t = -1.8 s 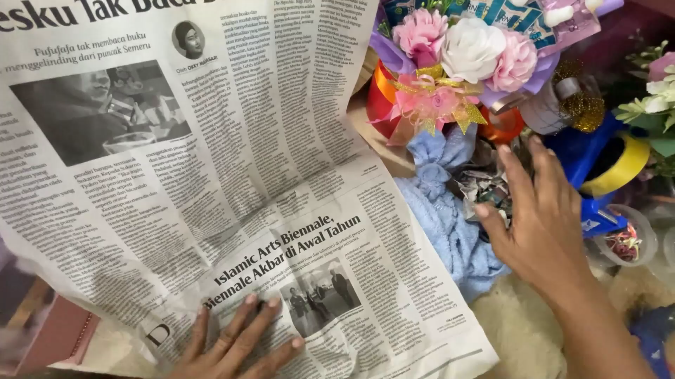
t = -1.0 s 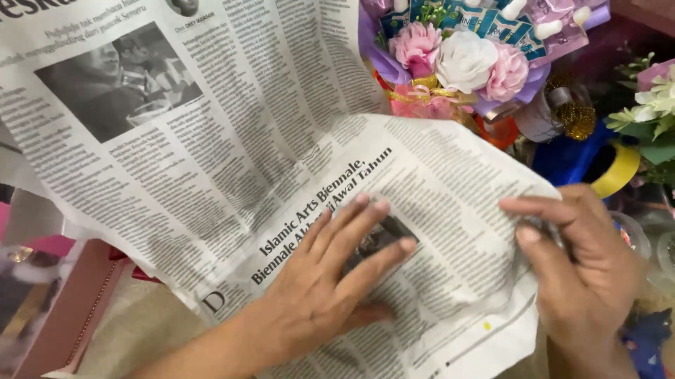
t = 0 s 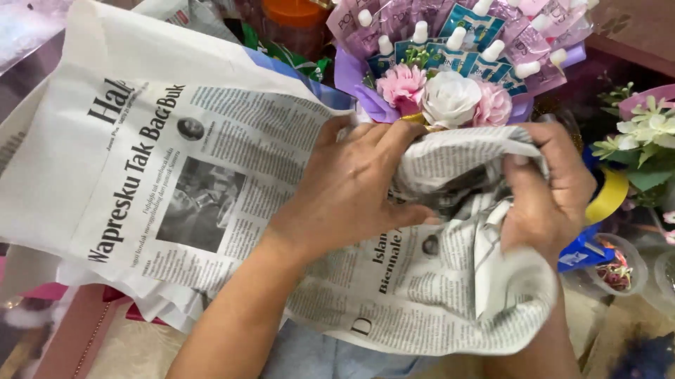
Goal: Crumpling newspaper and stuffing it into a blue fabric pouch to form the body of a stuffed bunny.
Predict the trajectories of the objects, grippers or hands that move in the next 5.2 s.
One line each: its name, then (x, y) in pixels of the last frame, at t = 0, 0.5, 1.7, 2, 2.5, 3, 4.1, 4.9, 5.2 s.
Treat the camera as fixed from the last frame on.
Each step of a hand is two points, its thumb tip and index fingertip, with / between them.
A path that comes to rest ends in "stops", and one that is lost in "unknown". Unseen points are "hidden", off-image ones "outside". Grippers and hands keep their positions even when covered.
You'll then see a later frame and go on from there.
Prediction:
newspaper sheet with 'Halte' headline: (280, 200) (300, 191) (226, 171) (228, 170) (279, 181) stops
small crumpled newspaper wad: hidden hidden hidden (540, 226) (534, 229) (497, 179) (494, 197) (470, 173) (471, 183)
left hand: (434, 224)/(421, 135) (464, 243)/(455, 147) (351, 151)/(339, 131) (356, 151)/(343, 105) (521, 325)/(538, 150) (465, 178)/(465, 158) (440, 194)/(471, 153) (413, 172)/(436, 135) (488, 238)/(501, 120)
right hand: (508, 161)/(505, 144) (533, 165)/(526, 164) (464, 230)/(460, 201) (552, 227)/(538, 171) (534, 236)/(585, 203) (518, 197)/(512, 169) (555, 146)/(547, 157) (503, 198)/(528, 177) (519, 201)/(503, 171)

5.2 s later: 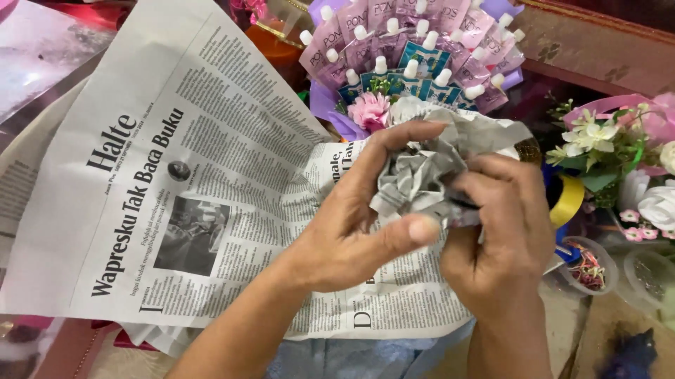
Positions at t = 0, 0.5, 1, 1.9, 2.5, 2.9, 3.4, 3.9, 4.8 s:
newspaper sheet with 'Halte' headline: (269, 200) (269, 200) (269, 200) (269, 200) (270, 202) (265, 206) (279, 216) (289, 219) (278, 227)
small crumpled newspaper wad: (424, 187) (430, 208) (458, 226) (536, 226) (490, 219) (581, 250) (527, 201) (434, 188) hidden
left hand: (429, 225)/(441, 134) (429, 224)/(448, 192) (437, 224)/(484, 182) (408, 167)/(394, 100) (386, 204)/(385, 191) (383, 210)/(376, 146) (412, 200)/(407, 168) (432, 200)/(432, 139) (456, 270)/(465, 169)
right hand: (472, 204)/(456, 178) (464, 246)/(482, 131) (475, 229)/(480, 200) (565, 187)/(533, 195) (493, 177)/(478, 173) (595, 228)/(612, 205) (569, 166)/(629, 102) (460, 204)/(447, 156) (511, 177)/(496, 189)

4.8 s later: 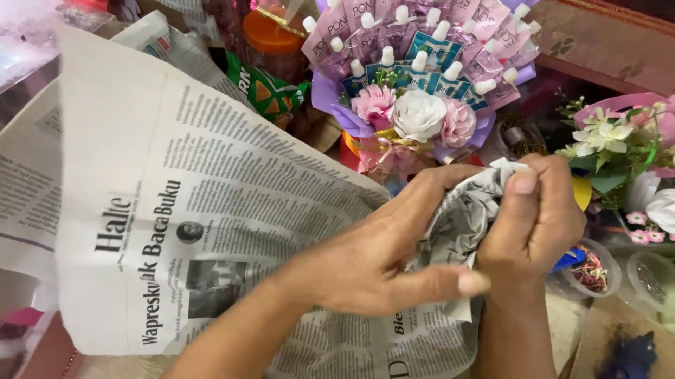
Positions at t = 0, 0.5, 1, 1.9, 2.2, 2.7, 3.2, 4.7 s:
newspaper sheet with 'Halte' headline: (280, 226) (278, 221) (335, 284) (312, 244) (322, 282) (302, 239) (297, 229) (368, 160)
left hand: (477, 280)/(480, 166) (429, 208)/(469, 183) (392, 233)/(384, 158) (366, 140)/(349, 86) (391, 190)/(427, 131) (424, 224)/(449, 151) (417, 221)/(430, 172) (429, 259)/(427, 271)
right hand: (528, 175)/(510, 188) (538, 223)/(500, 132) (518, 194)/(521, 168) (481, 210)/(486, 158) (492, 203)/(485, 204) (537, 210)/(509, 210) (426, 224)/(439, 147) (516, 167)/(515, 177)

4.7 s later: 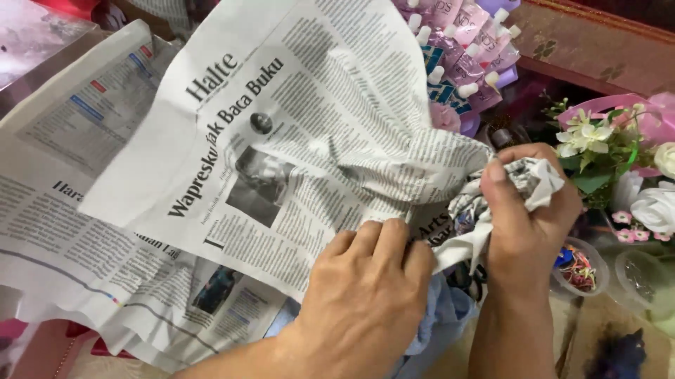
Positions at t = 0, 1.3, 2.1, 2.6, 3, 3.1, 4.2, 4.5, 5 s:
newspaper sheet with 'Halte' headline: (343, 163) (408, 148) (391, 132) (359, 135) (339, 201) (321, 217) (406, 218) (404, 235) (419, 267)
left hand: (409, 260)/(408, 272) (463, 235)/(452, 224) (470, 250)/(485, 221) (406, 192)/(415, 164) (337, 263)/(347, 238) (330, 301)/(344, 262) (407, 247)/(403, 246) (389, 240)/(393, 242) (391, 251)/(422, 235)
right hand: (493, 167)/(493, 177) (529, 228)/(530, 174) (499, 174)/(469, 160) (429, 201)/(434, 141) (317, 363)/(317, 262) (325, 351)/(304, 309) (418, 234)/(413, 224) (380, 291)/(402, 235) (416, 274)/(414, 276)

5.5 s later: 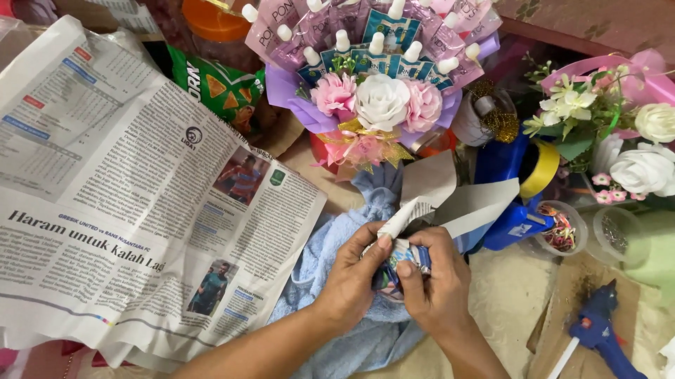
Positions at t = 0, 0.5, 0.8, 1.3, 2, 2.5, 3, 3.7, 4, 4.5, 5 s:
newspaper sheet with 'Halte' headline: (409, 242) (408, 251) (406, 257) (406, 276) (413, 305) (404, 285) (408, 313) (501, 274) (506, 271) (467, 283) (447, 292)
blue fabric bunny pouch: (343, 295) (343, 295) (343, 295) (343, 295) (343, 295) (343, 295) (343, 295) (365, 291) (373, 294) (339, 284) (339, 284)
left hand: (386, 239)/(393, 231) (375, 233)/(375, 235) (381, 246)/(403, 225) (410, 262)/(417, 256) (413, 274)/(418, 261) (396, 253)/(396, 253) (376, 261)/(384, 223) (380, 221)/(340, 234) (388, 249)/(378, 235) (502, 369)/(486, 257) (472, 311)/(445, 265)
right hand: (406, 261)/(412, 242) (460, 233)/(470, 200) (443, 242)/(440, 247) (437, 255)/(456, 202) (431, 250)/(441, 280) (406, 289)/(398, 231) (399, 312)/(390, 273) (536, 247)/(517, 234) (540, 242)/(523, 233) (504, 252)/(466, 227) (488, 331)/(474, 265)

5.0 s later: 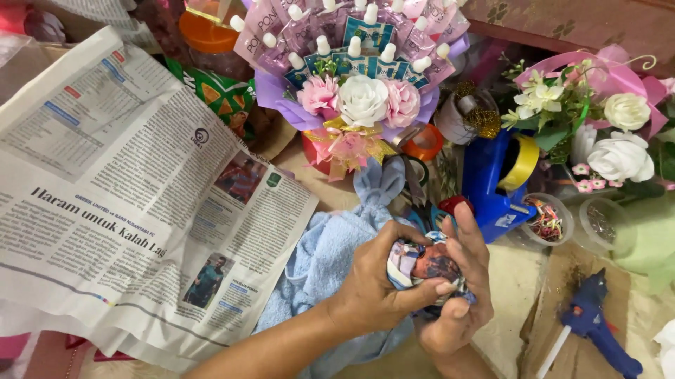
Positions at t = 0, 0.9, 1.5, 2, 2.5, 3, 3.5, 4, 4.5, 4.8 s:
newspaper sheet with 'Halte' headline: (424, 268) (398, 227) (380, 247) (399, 235) (383, 251) (379, 213) (392, 220) (384, 206) (394, 221) (393, 252)
left hand: (447, 285)/(424, 246) (392, 236)/(387, 191) (356, 207)/(371, 226) (417, 285)/(411, 169) (355, 234)/(385, 226) (354, 176)/(399, 192) (386, 251)/(397, 167) (361, 211)/(376, 165) (353, 214)/(383, 178) (395, 275)/(397, 172)
right hand: (460, 300)/(449, 243) (415, 200)/(399, 206) (369, 263)/(351, 185) (401, 236)/(385, 192) (375, 255)/(363, 237) (458, 187)/(396, 162) (430, 237)/(420, 206) (436, 215)/(419, 170) (450, 233)/(459, 182) (436, 226)/(409, 191)

